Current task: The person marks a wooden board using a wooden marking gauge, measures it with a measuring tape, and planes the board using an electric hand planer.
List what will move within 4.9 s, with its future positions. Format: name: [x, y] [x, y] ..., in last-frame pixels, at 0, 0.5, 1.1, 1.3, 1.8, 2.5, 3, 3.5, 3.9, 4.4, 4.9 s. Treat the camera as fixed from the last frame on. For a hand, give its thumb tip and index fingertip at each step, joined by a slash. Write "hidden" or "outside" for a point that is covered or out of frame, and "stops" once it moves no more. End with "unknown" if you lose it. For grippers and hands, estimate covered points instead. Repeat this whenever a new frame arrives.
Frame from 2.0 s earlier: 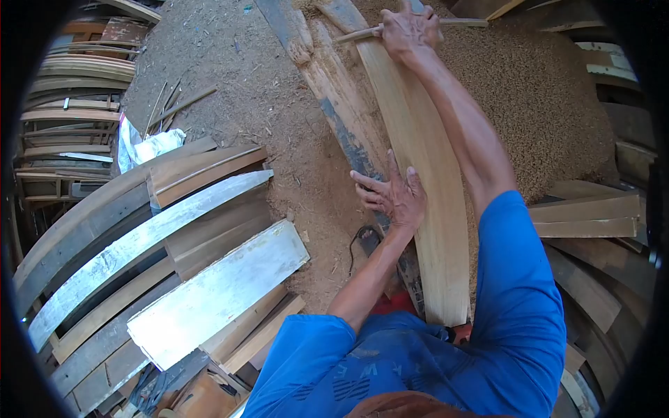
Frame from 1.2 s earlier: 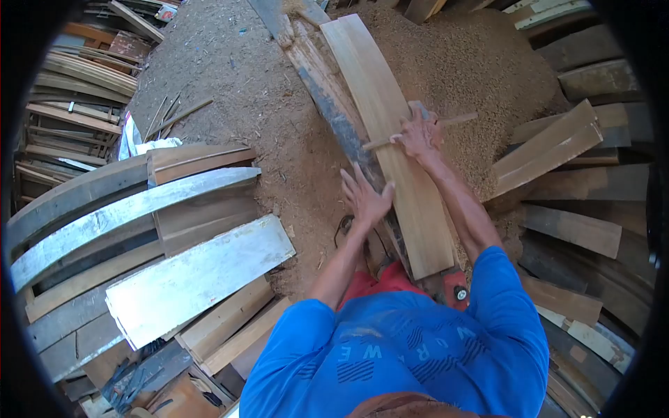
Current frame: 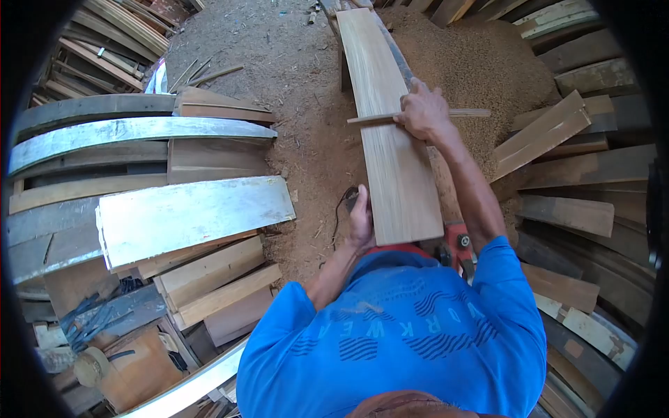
long light wooden board: [385, 110] [394, 113] [389, 118] [394, 118] [391, 115] [414, 115] [409, 97] [409, 105] [404, 110] [405, 117] [408, 117]
wooden marking gauge: [420, 111] [476, 207] [439, 142] [454, 161] [436, 131] [507, 187] [503, 147] [487, 134] [472, 135] [494, 207] [483, 162]
left hand: [366, 186]/[392, 179] [370, 167]/[413, 159] [374, 187]/[407, 179] [380, 186]/[411, 178] [375, 188]/[407, 184] [393, 164]/[431, 150] [355, 143]/[405, 119] [378, 155]/[416, 135] [383, 164]/[416, 147] [373, 163]/[409, 146] [392, 165]/[425, 150]
right hand: [397, 117]/[410, 113] [429, 218]/[452, 205] [393, 147]/[415, 133] [405, 173]/[427, 157] [395, 139]/[410, 128] [453, 208]/[470, 186] [475, 169]/[496, 107] [461, 149]/[495, 104] [448, 143]/[456, 103] [493, 225]/[480, 207] [453, 168]/[465, 158]

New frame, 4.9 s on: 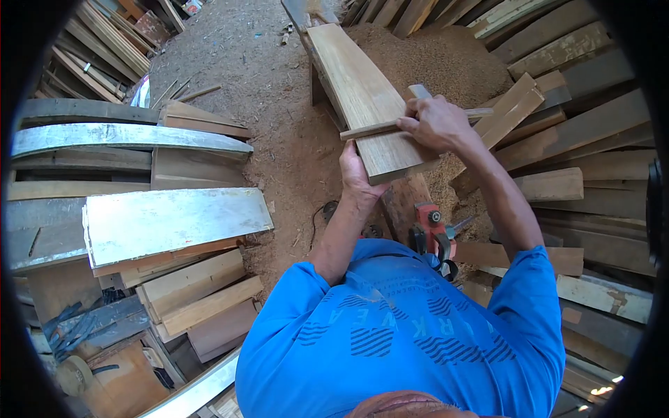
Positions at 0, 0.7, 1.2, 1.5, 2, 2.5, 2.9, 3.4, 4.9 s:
long light wooden board: [364, 92] [361, 98] [355, 46] [364, 36] [364, 46] [351, 93] [349, 98] [362, 117] [381, 141]
wooden marking gauge: [429, 117] [418, 115] [426, 113] [427, 161] [444, 130] [417, 129] [402, 131] [399, 137] [423, 177]
left hand: [355, 131]/[381, 117] [356, 144]/[381, 133] [297, 74]/[353, 44] [306, 59]/[364, 30] [316, 69]/[369, 44] [344, 156]/[372, 146] [342, 164]/[370, 159] [358, 187]/[370, 186] [394, 208]/[375, 188]
right hand: [404, 124]/[414, 118] [386, 125]/[407, 120] [436, 97]/[426, 105] [436, 147]/[428, 156] [450, 119]/[444, 127] [385, 149]/[408, 136] [372, 137]/[392, 131] [375, 145]/[387, 135] [401, 188]/[411, 180]

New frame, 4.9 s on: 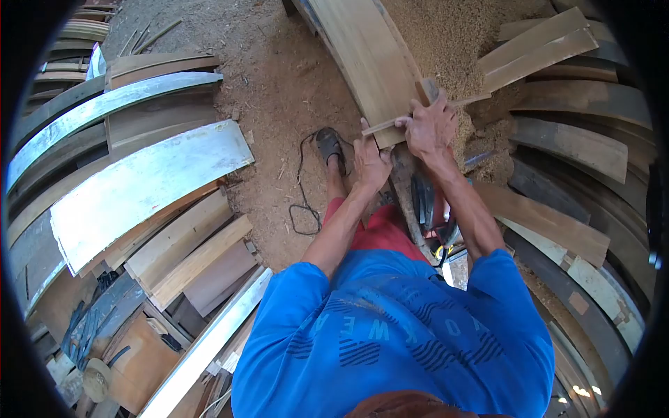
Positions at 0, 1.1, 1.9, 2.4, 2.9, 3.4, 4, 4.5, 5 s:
long light wooden board: [368, 50] [368, 43] [359, 30] [368, 45] [343, 33] [290, 4] hidden hidden hidden
wooden marking gauge: [434, 108] [409, 43] [402, 28] [434, 95] [416, 106] [467, 111] [517, 159] [525, 144] [520, 135]
left hand: [390, 147]/[361, 119] [391, 150]/[365, 120] [388, 150]/[364, 119] [394, 147]/[368, 118] [373, 140]/[360, 129] [274, 208]/[293, 126] unknown
right hand: [399, 122]/[415, 110] [375, 56]/[389, 47] [363, 40]/[378, 29] [398, 108]/[412, 94] [385, 119]/[395, 102] [467, 104]/[466, 103] [523, 154]/[518, 149] [530, 138]/[525, 135] [523, 129]/[521, 125]

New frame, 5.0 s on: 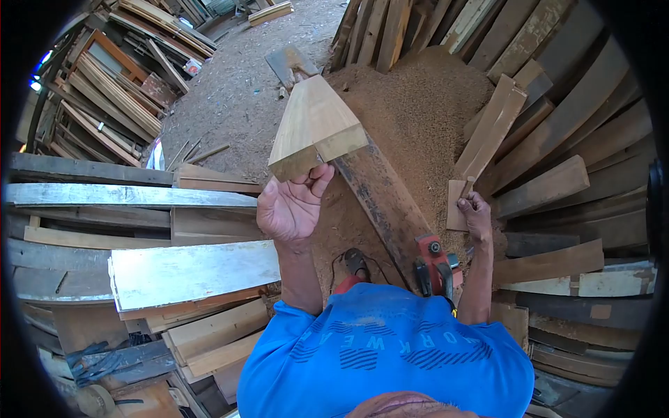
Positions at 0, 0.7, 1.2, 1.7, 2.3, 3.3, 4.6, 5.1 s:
long light wooden board: [316, 120] [342, 150] [355, 161] [367, 160] [369, 152] [355, 148] [339, 158] [341, 168]
wooden marking gauge: [460, 204] [464, 209] [462, 199] [484, 217] [474, 198] [431, 206] [412, 200] [440, 186]
left hand: [266, 189]/[293, 148] [354, 248]/[340, 231] [295, 219]/[304, 197] [331, 179]/[329, 189] [328, 143]/[315, 139] [349, 152]/[328, 150] [346, 203]/[341, 203] [341, 224]/[356, 216]
right hand: [459, 200]/[460, 198] [464, 204]/[464, 205] [463, 194]/[462, 195] [489, 211]/[486, 213] [481, 191]/[472, 190] [435, 197]/[428, 198] [416, 191]/[412, 185] [452, 177]/[447, 175]

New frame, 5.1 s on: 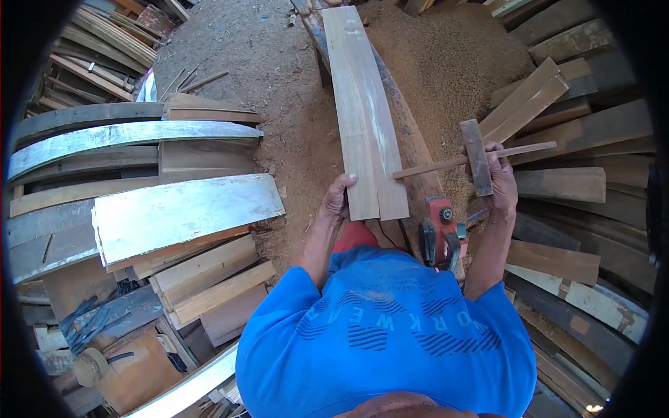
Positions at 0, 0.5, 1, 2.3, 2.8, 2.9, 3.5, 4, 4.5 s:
long light wooden board: [363, 110] [356, 106] [344, 84] [367, 95] [358, 79] [341, 77] [342, 96] [348, 100] [351, 108]
wooden marking gauge: [477, 158] [460, 160] [407, 129] [411, 154] [412, 153] [411, 152] [395, 134] [401, 142] [405, 158]
left hand: [355, 177]/[371, 168] [346, 188]/[361, 172] [334, 153]/[356, 138] [355, 196]/[348, 160] [351, 195]/[338, 161] [348, 193]/[337, 164] [346, 175]/[364, 170] [339, 164]/[369, 156] [336, 165]/[373, 158]
right hand: [492, 152]/[486, 147] [459, 164]/[460, 155] [396, 132]/[399, 126] [412, 153]/[413, 149] [413, 153]/[414, 150] [413, 152]/[413, 149] [384, 141]/[386, 137] [367, 157]/[392, 143] [372, 170]/[390, 155]

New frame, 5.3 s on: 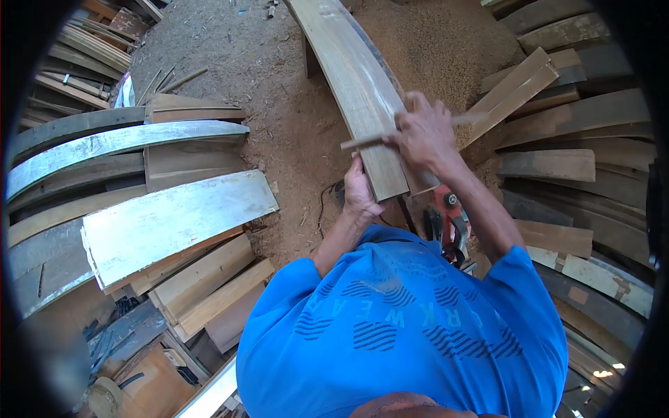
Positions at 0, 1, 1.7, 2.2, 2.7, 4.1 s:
long light wooden board: [361, 88] [334, 91] [324, 87] [346, 102] [344, 82] [328, 79]
wooden marking gauge: [420, 125] [367, 79] [345, 49] [370, 65] [380, 71] [349, 25]
left hand: [355, 150]/[386, 141] [325, 161]/[359, 154] [324, 169]/[333, 157] [353, 199]/[338, 169] [334, 146]/[320, 124] [301, 150]/[316, 160]
right hand: [389, 139]/[403, 126] [336, 87]/[352, 77] [320, 54]/[334, 47] [352, 72]/[360, 69] [349, 69]/[369, 66] [343, 32]/[339, 27]

